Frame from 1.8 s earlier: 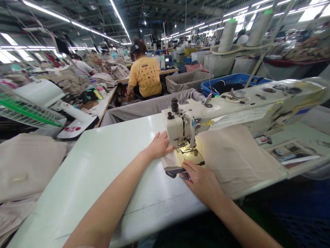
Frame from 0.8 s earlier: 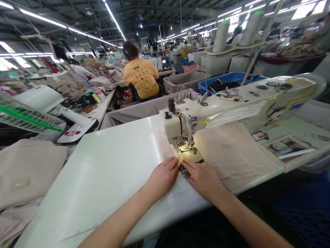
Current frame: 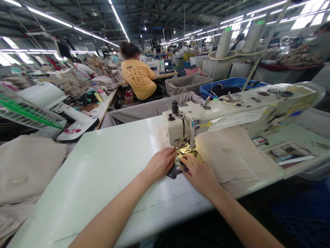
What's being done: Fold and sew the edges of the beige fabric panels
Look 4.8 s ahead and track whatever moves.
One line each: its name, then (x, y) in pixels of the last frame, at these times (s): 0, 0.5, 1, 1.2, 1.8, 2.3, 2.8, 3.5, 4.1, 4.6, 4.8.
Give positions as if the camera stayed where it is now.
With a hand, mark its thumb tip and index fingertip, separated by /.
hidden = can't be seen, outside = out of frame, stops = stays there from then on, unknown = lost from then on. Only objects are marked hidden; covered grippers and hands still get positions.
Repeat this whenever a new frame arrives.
beige fabric panel: (164, 143) (157, 143) (156, 172) (156, 173) (153, 155) (153, 154) (151, 156) (165, 178) (159, 176) (156, 168) (155, 168)
small thread snips: (184, 169) (186, 168) (190, 181) (190, 184) (183, 167) (186, 174) (188, 172) (199, 176) (194, 194) (189, 178) (188, 177)
left hand: (175, 159)/(179, 153) (177, 165)/(178, 156) (183, 183)/(186, 177) (183, 184)/(186, 175) (177, 163)/(179, 161) (176, 161)/(179, 154) (175, 163)/(178, 154) (152, 164)/(148, 164) (176, 178)/(180, 171) (180, 168)/(182, 158) (180, 167)/(182, 157)
right hand: (183, 169)/(180, 161) (186, 167)/(181, 162) (194, 181)/(183, 172) (195, 183)/(184, 173) (185, 165)/(179, 162) (188, 173)/(181, 165) (191, 171)/(184, 165) (198, 175)/(188, 171) (203, 194)/(186, 187) (198, 177)/(183, 171) (198, 177)/(182, 170)

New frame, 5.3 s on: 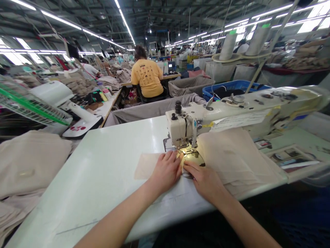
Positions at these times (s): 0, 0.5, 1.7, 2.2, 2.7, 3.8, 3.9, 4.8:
beige fabric panel: (157, 166) (159, 163) (156, 149) (184, 192) (183, 183) (177, 163) (177, 162) (158, 117)
small thread snips: (188, 176) (189, 178) (187, 174) (193, 181) (190, 181) (195, 179) (195, 179) (223, 169)
left hand: (182, 166)/(183, 158) (182, 178)/(186, 173) (176, 159)/(181, 155) (182, 180)/(186, 172) (180, 177)/(184, 170) (179, 172)/(182, 164) (178, 172)/(182, 163) (170, 165)/(174, 155)
right hand: (197, 175)/(183, 168) (197, 177)/(183, 168) (195, 174)/(182, 163) (196, 181)/(186, 174) (196, 180)/(186, 175) (198, 180)/(190, 175) (198, 180)/(191, 175) (218, 168)/(214, 164)

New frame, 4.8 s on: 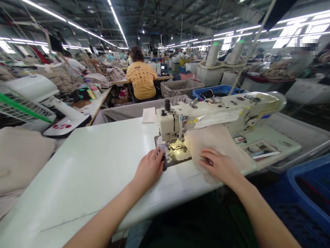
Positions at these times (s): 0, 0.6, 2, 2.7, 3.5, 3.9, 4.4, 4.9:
beige fabric panel: (216, 148) (216, 148) (203, 160) (162, 163) (160, 168) (160, 172) stops
small thread snips: (207, 161) (201, 157) (188, 191) (189, 160) (184, 168) (185, 170) stops
left hand: (160, 160)/(164, 150) (162, 161)/(166, 155) (181, 178)/(193, 171) (145, 166)/(149, 168) (138, 175)/(138, 162) (139, 176)/(144, 173) stops
right hand: (203, 160)/(199, 157) (206, 161)/(197, 155) (189, 188)/(183, 186) (180, 160)/(184, 159) (177, 168)/(177, 168) (178, 170)/(178, 171) stops

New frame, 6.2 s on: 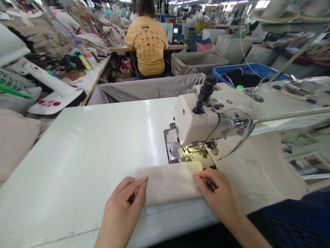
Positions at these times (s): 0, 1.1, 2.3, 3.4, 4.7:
beige fabric panel: (170, 183) (169, 183) (174, 153) (168, 137) (165, 130)
small thread snips: (208, 183) (200, 186) (189, 182) (188, 167) (190, 169)
left hand: (144, 185)/(148, 182) (145, 186)/(148, 180) (176, 144)/(179, 135) (180, 162)/(186, 159) (178, 161)/(185, 153)
right hand: (199, 177)/(196, 182) (201, 183)/(195, 181) (188, 180)/(188, 176) (191, 169)/(183, 159) (194, 171)/(184, 162)

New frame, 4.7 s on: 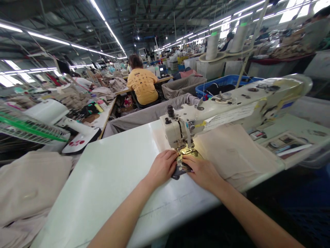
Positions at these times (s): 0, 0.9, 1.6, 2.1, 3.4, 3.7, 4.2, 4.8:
beige fabric panel: (162, 141) (158, 169) (155, 158) (155, 157) (168, 195) (168, 178) stops
small thread snips: (186, 167) (188, 172) (187, 171) (187, 171) (201, 165) (201, 173) (199, 176) (194, 169)
left hand: (176, 162)/(180, 156) (183, 175)/(185, 169) (177, 161)/(180, 156) (177, 161)/(180, 155) (161, 168)/(162, 167) (152, 172)/(150, 174) stops
right hand: (190, 168)/(181, 163) (193, 172)/(187, 168) (189, 171)/(185, 165) (188, 171)/(184, 165) (195, 163)/(192, 159) (198, 172)/(189, 170) (198, 178)/(190, 175) (190, 177)/(186, 161)

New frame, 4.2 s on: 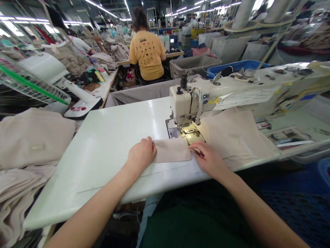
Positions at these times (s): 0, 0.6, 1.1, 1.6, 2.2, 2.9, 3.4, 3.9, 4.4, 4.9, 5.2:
beige fabric panel: (168, 150) (167, 151) (168, 150) (167, 151) (167, 151) (167, 151) (166, 151) (165, 153) (165, 153) (165, 154) (160, 154)
small thread snips: (197, 152) (192, 146) (192, 146) (192, 149) (190, 151) (192, 154) (193, 164) (194, 166) (194, 167) (193, 167) (191, 166)
left hand: (151, 144)/(148, 146) (152, 145)/(148, 146) (152, 145)/(148, 146) (160, 147)/(148, 146) (161, 149)/(148, 146) (161, 150)/(148, 147) (161, 154)/(152, 149) (173, 140)/(171, 142) (172, 140)/(168, 142) (173, 151)/(177, 141) (180, 154)/(183, 145)
right hand: (195, 154)/(188, 151) (188, 153)/(186, 139) (186, 154)/(189, 145) (187, 155)/(187, 144) (187, 155)/(187, 144) (190, 157)/(186, 149) (200, 162)/(187, 160) (202, 166)/(187, 160) (201, 166)/(187, 160) (202, 166)/(187, 159) (199, 164)/(186, 159)

